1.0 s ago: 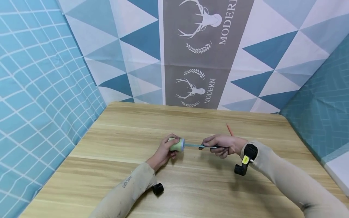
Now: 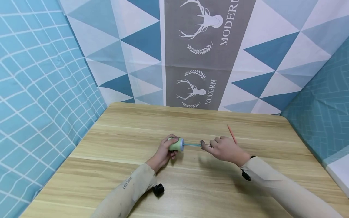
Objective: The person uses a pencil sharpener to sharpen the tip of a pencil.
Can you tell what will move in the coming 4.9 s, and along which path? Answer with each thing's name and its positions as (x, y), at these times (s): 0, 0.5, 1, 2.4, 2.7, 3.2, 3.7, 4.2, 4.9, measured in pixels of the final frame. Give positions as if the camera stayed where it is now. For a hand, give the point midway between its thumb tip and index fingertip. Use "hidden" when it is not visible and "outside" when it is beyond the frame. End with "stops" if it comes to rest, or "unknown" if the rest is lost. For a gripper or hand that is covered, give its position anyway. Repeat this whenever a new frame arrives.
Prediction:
right hand: (203, 145) (200, 151) (201, 150) (201, 152) (202, 150) stops

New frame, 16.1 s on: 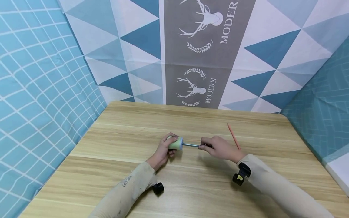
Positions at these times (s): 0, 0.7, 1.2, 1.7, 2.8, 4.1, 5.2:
right hand: (199, 150) (199, 148) (202, 143) (199, 147) stops

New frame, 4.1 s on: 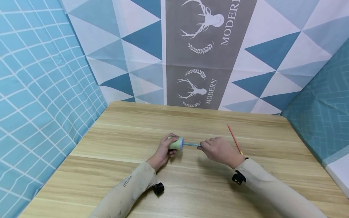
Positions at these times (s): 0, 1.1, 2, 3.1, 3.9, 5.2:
dark green pencil: (201, 146) (203, 147) (204, 149) (208, 149) (228, 131) (244, 140)
right hand: (199, 149) (198, 149) (202, 152) (208, 154) (225, 129) (242, 139)

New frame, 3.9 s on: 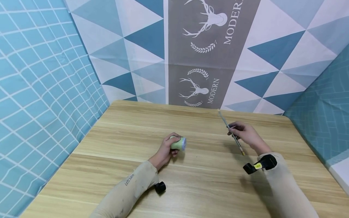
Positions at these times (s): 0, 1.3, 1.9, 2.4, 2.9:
green and blue pencil sharpener: (178, 144) (178, 140) (164, 125) (146, 120) (143, 129)
dark green pencil: (230, 131) (246, 140) stops
left hand: (177, 140) (177, 135) (162, 123) (143, 119) (141, 129)
right hand: (227, 129) (244, 139) stops

